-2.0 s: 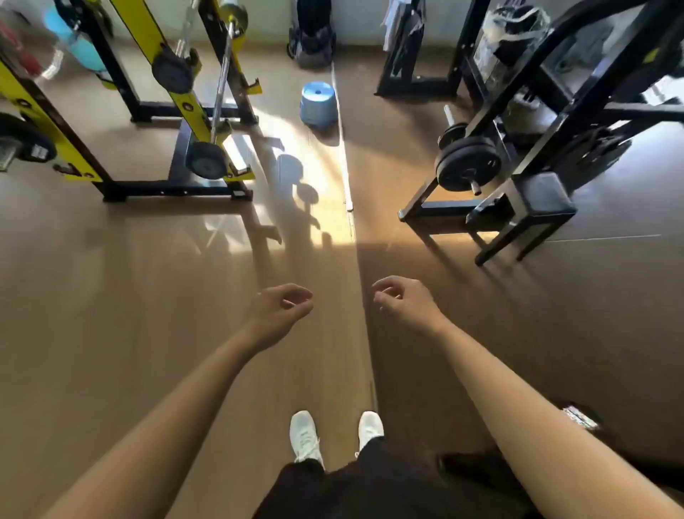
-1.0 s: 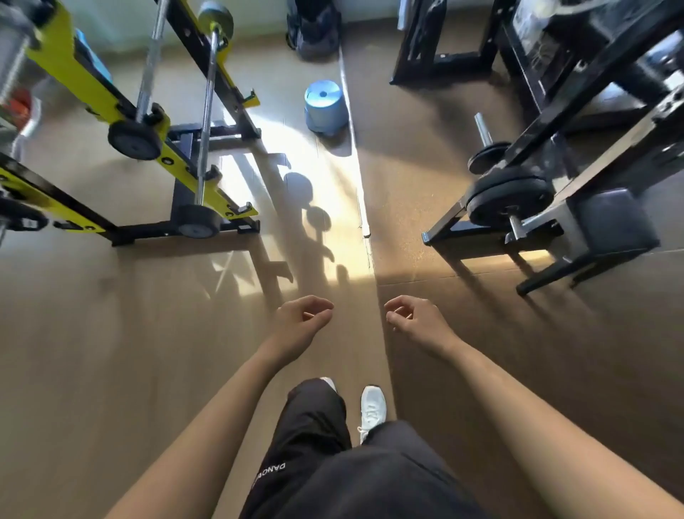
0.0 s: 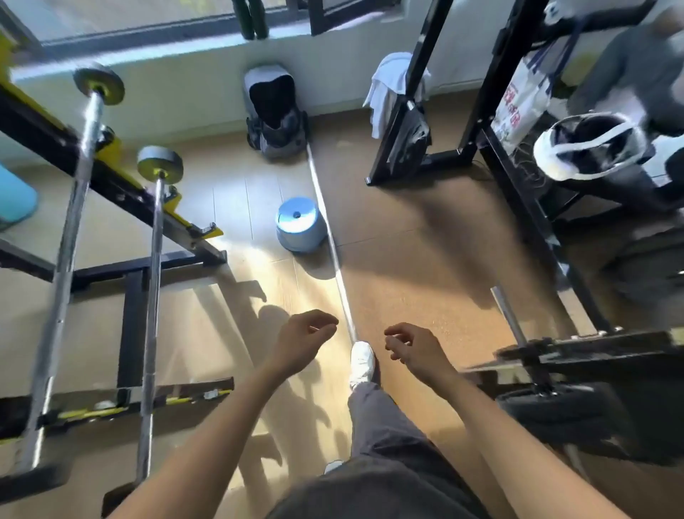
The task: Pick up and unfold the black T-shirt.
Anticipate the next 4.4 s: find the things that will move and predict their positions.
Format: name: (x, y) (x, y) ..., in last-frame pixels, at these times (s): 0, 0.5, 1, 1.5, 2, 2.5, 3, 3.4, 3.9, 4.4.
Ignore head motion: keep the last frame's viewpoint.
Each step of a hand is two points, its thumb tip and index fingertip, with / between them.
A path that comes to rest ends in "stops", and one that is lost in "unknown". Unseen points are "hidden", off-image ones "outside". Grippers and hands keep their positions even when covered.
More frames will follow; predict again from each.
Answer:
black T-shirt with blue eagle print: (409, 141) (409, 141) (409, 141) (409, 141) (410, 152) (408, 121) (381, 79) (360, 53) (315, 63) (292, 53)
left hand: (335, 327)/(339, 325) (329, 177)/(334, 178) (336, 87)/(339, 89) (374, 78)/(375, 79) (371, 88)/(375, 84) (372, 77)/(377, 73) (387, 18)/(392, 13) (347, 7)/outside (262, 26)/(266, 31) (241, 18)/(246, 23)
right hand: (387, 339)/(383, 335) (373, 180)/(371, 185) (377, 110)/(374, 111) (410, 95)/(412, 98) (416, 106)/(416, 106) (412, 76)/(409, 76) outside outside outside outside

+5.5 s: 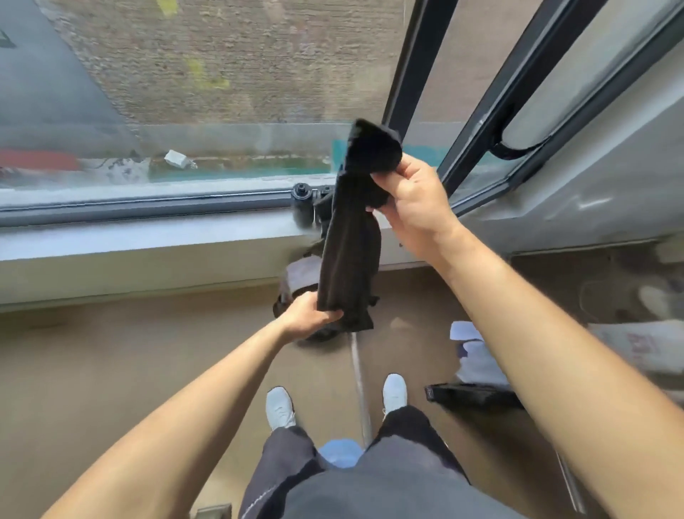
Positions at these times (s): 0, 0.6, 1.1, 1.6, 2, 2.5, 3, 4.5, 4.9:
black T-shirt with blue eagle print: (351, 241) (304, 338) (335, 356) (341, 336) (321, 311) (309, 300) (322, 302) (341, 289) (334, 277)
left hand: (347, 312)/(339, 310) (288, 269)/(307, 285) (330, 322)/(337, 335) (287, 296)/(298, 314) (262, 276)/(286, 288) (276, 252)/(314, 260) (232, 289)/(245, 314) (282, 224)/(260, 232) (292, 219)/(268, 235)
right hand: (365, 168)/(357, 157) (302, 374)/(302, 350) (346, 306)/(330, 308) (383, 309)/(377, 312) (374, 337)/(382, 297) (316, 319)/(319, 312) (390, 267)/(382, 269) (442, 269)/(429, 264) (421, 282)/(414, 279)

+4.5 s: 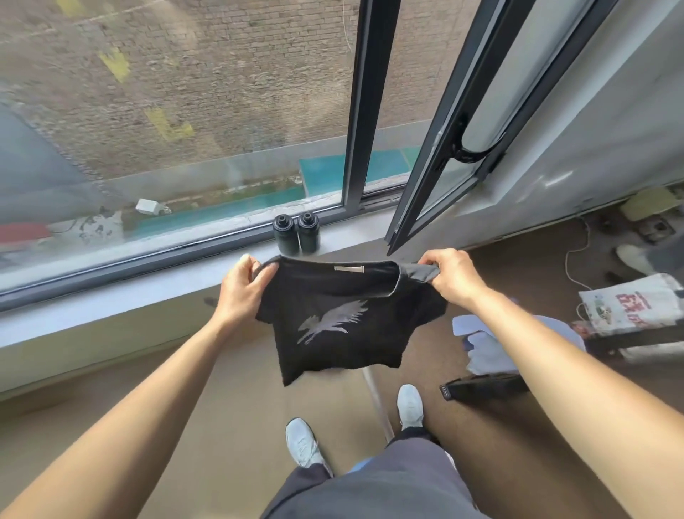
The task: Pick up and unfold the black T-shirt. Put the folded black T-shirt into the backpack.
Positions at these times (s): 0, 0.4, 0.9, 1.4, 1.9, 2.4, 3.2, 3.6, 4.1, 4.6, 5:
black T-shirt with blue eagle print: (342, 316) (332, 306) (350, 294) (342, 317) (338, 331) (329, 314) (329, 329) (330, 333) (323, 336) (319, 334) (322, 340)
left hand: (272, 264)/(253, 278) (281, 259)/(260, 279) (303, 257)/(284, 279) (294, 326)/(284, 328) (259, 373)/(249, 379) (267, 298)/(265, 311) (275, 295)/(278, 300) (282, 322)/(277, 329) (277, 336)/(273, 333) (264, 323)/(257, 328) (273, 310)/(268, 313)
right hand: (432, 276)/(420, 273) (416, 292)/(408, 290) (413, 276)/(407, 279) (399, 296)/(406, 302) (397, 304)/(414, 305) (367, 261)/(381, 266) (346, 274)/(349, 266) (317, 319)/(308, 310) (294, 316)/(282, 300) (278, 315)/(268, 311) (278, 340)/(278, 319)

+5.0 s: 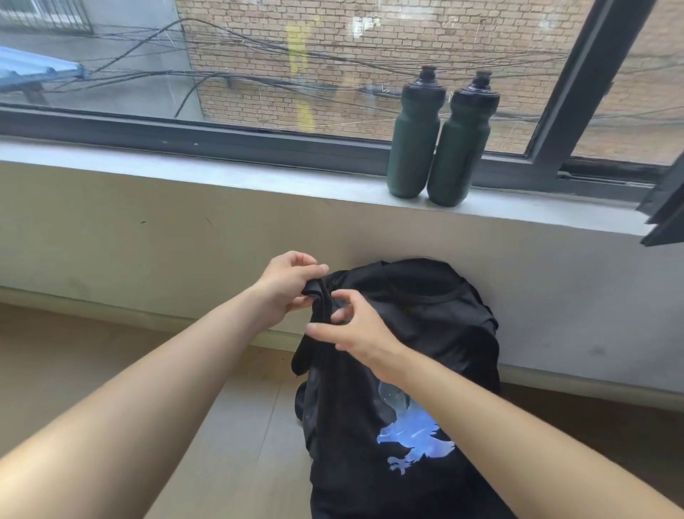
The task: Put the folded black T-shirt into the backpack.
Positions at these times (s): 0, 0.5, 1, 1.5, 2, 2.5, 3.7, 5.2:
black T-shirt with blue eagle print: (404, 396) (408, 397) (413, 395) (422, 389) (425, 386) (437, 386) (426, 402) (421, 400)
left hand: (326, 268)/(316, 267) (371, 288)/(374, 278) (405, 307)/(414, 304) (481, 355)/(495, 334) (463, 351)/(464, 349) (486, 308)/(486, 321) (463, 383)/(456, 355) (414, 309)/(419, 306)
right hand: (306, 330)/(327, 298) (374, 353)/(374, 346) (496, 349)/(496, 361) (495, 356)/(483, 365) (530, 343)/(529, 339) (479, 373)/(475, 363) (492, 325)/(493, 336) (500, 335)/(502, 307)

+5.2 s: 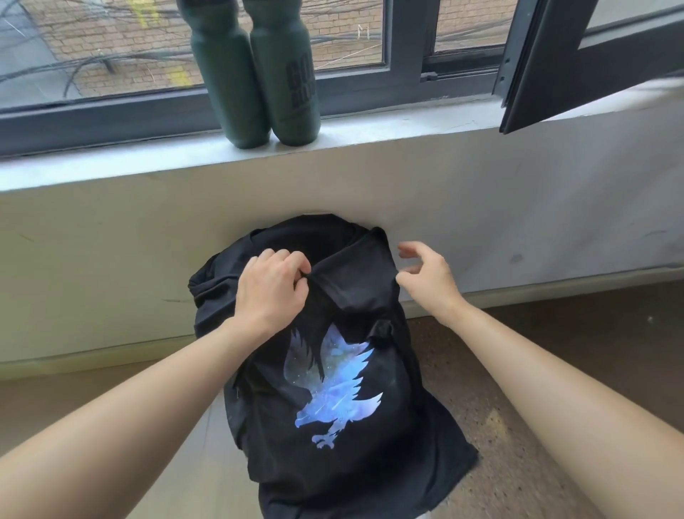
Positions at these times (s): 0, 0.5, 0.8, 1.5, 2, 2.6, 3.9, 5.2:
black T-shirt with blue eagle print: (329, 369) (321, 368) (321, 353) (319, 372) (290, 408) (266, 430) (366, 397) (309, 423)
left hand: (299, 275)/(303, 269) (176, 287)/(183, 265) (217, 310)/(221, 300) (179, 278)/(164, 289) (108, 281)/(106, 284) (203, 231)/(195, 234) (279, 318)/(311, 277) (98, 116)/(105, 110)
right hand: (401, 275)/(400, 244) (389, 254)/(400, 260) (378, 243)/(371, 257) (387, 210)/(403, 220) (418, 176)/(443, 186) (295, 169)/(332, 197) (346, 172)/(319, 178) (302, 212)/(302, 215)

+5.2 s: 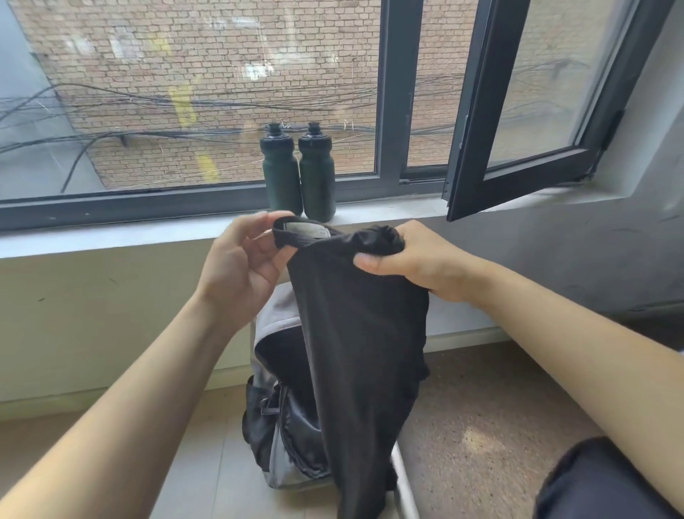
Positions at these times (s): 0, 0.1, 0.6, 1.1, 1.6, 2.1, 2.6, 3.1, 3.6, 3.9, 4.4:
black T-shirt with blue eagle print: (358, 353) (354, 339) (384, 340) (379, 371) (331, 348) (326, 339) (340, 346) (334, 336) (338, 300) (340, 342) (327, 323)
left hand: (271, 220)/(292, 222) (274, 214)/(295, 206) (373, 352)/(372, 321) (367, 344)/(382, 339) (280, 246)/(305, 255) (298, 277)/(314, 254) (307, 273)/(302, 281) (280, 243)/(288, 255) (322, 302)/(298, 217) (308, 287)/(296, 268) (292, 274)/(298, 256)
right hand: (356, 259)/(353, 262) (358, 236)/(347, 244) (410, 181)/(381, 200) (431, 225)/(423, 238) (395, 244)/(382, 293) (361, 253)/(347, 252) (371, 248)/(377, 258) (382, 246)/(388, 255) (369, 275)/(382, 205) (367, 285)/(380, 229) (372, 320)/(341, 259)

